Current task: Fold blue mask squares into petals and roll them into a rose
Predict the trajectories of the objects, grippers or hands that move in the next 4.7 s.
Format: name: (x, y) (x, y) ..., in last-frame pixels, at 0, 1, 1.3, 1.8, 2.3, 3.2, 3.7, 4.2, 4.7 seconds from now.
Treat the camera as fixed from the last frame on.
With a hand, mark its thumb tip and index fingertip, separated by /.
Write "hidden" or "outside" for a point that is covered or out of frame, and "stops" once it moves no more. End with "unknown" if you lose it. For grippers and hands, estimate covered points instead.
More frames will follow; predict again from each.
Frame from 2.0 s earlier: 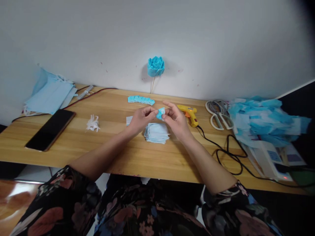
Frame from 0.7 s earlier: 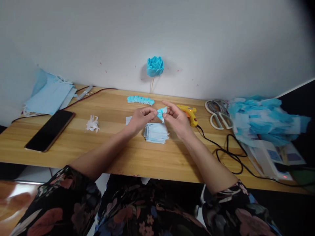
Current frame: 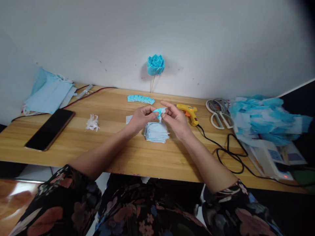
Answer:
folded blue mask petal: (159, 113) (158, 110) (158, 110) (159, 111) (159, 112) (160, 113) (157, 110) (155, 108) (153, 106)
yellow hot glue gun: (188, 111) (188, 111) (188, 111) (188, 111) (188, 111) (188, 111) (189, 111) (189, 111) (201, 100)
left hand: (162, 113)/(157, 115) (160, 111)/(154, 114) (158, 111)/(153, 114) (159, 112)/(154, 115) (159, 113)/(155, 115) (159, 111)/(156, 115) (156, 108)/(151, 113) (154, 106)/(150, 110) (152, 104)/(149, 109)
right hand: (161, 114)/(160, 102) (159, 116)/(158, 104) (160, 117)/(158, 103) (160, 116)/(159, 102) (162, 115)/(161, 101) (171, 109)/(169, 97) (196, 113)/(200, 119) (189, 115)/(193, 117) (195, 109)/(192, 108)

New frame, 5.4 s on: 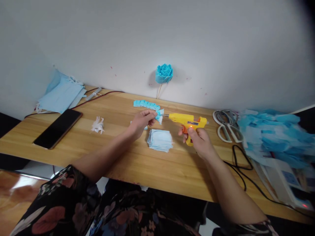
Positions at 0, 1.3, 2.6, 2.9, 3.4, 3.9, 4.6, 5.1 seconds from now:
yellow hot glue gun: (188, 122) (189, 122) (189, 123) (189, 123) (189, 123) (190, 123) (200, 121) (204, 128)
right hand: (187, 126)/(180, 131) (187, 127)/(184, 136) (187, 128)/(183, 138) (186, 128)/(184, 138) (187, 128)/(184, 138) (185, 129)/(184, 134) (200, 121)/(201, 131) (163, 126)/(161, 120)

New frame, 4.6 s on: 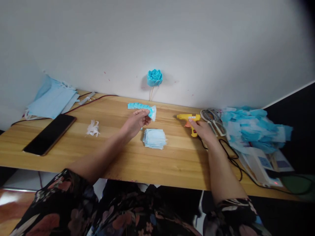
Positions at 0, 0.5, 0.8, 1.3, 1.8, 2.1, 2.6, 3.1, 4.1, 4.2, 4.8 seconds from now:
folded blue mask petal: (153, 113) (154, 115) (154, 115) (157, 119) (158, 123) (159, 122) (157, 122) stops
left hand: (150, 111)/(147, 115) (151, 112)/(148, 117) (152, 112)/(149, 117) (155, 117)/(153, 121) (161, 121)/(157, 124) (157, 116)/(158, 123) (162, 122)/(156, 124) (159, 120)/(154, 123) stops
right hand: (190, 119)/(191, 128) (157, 125)/(154, 120) (180, 105)/(178, 110) (169, 113)/(165, 114) (163, 120)/(161, 120) (164, 119)/(164, 121) (162, 120)/(160, 118) (164, 119)/(162, 117) (162, 119)/(162, 119) (163, 119)/(162, 120) (162, 122)/(159, 124)

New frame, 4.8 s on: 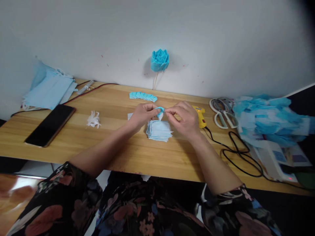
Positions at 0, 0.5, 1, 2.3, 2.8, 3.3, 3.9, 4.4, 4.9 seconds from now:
left hand: (163, 110)/(158, 114) (163, 110)/(159, 115) (164, 111)/(160, 115) (161, 105)/(155, 111) stops
right hand: (167, 112)/(164, 115) (169, 113)/(163, 113) (173, 107)/(170, 109) (173, 110)/(171, 100) (163, 115)/(160, 113) (163, 114)/(160, 115) (163, 113)/(162, 113) (161, 117)/(161, 109) (162, 114)/(161, 115)

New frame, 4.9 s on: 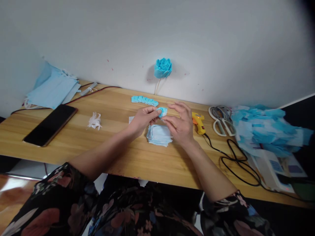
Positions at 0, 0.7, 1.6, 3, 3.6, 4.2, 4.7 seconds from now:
folded blue mask petal: (162, 112) (163, 112) (165, 115) (165, 117) (169, 114) (166, 114) (164, 114)
left hand: (163, 110)/(160, 117) (164, 110)/(161, 116) (165, 113)/(166, 115) (165, 116)/(160, 121) (166, 113)/(162, 117) (166, 116)/(161, 117) (162, 114)/(159, 115)
right hand: (164, 119)/(162, 120) (166, 117)/(167, 116) (167, 115)/(171, 108) (166, 117)/(164, 107) (172, 114)/(171, 102) (168, 116)/(167, 104) (164, 120)/(164, 106)

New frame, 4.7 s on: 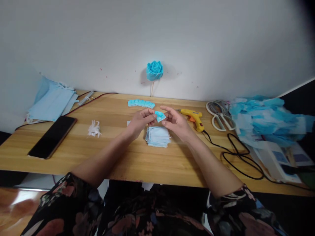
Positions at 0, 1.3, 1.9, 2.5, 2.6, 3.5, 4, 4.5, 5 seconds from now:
left hand: (158, 116)/(156, 117) (162, 119)/(158, 120) (164, 123)/(162, 122) (161, 121)/(158, 122) (159, 120)/(156, 122) (159, 117)/(157, 118) (161, 119)/(161, 120) (159, 119)/(160, 120) (158, 119)/(165, 119)
right hand: (161, 122)/(159, 107) (164, 116)/(163, 105) (168, 114)/(165, 105) (166, 115)/(164, 107) (167, 113)/(163, 107) (165, 117)/(161, 111) (162, 119)/(159, 111) (163, 120)/(159, 110) (165, 117)/(160, 110)

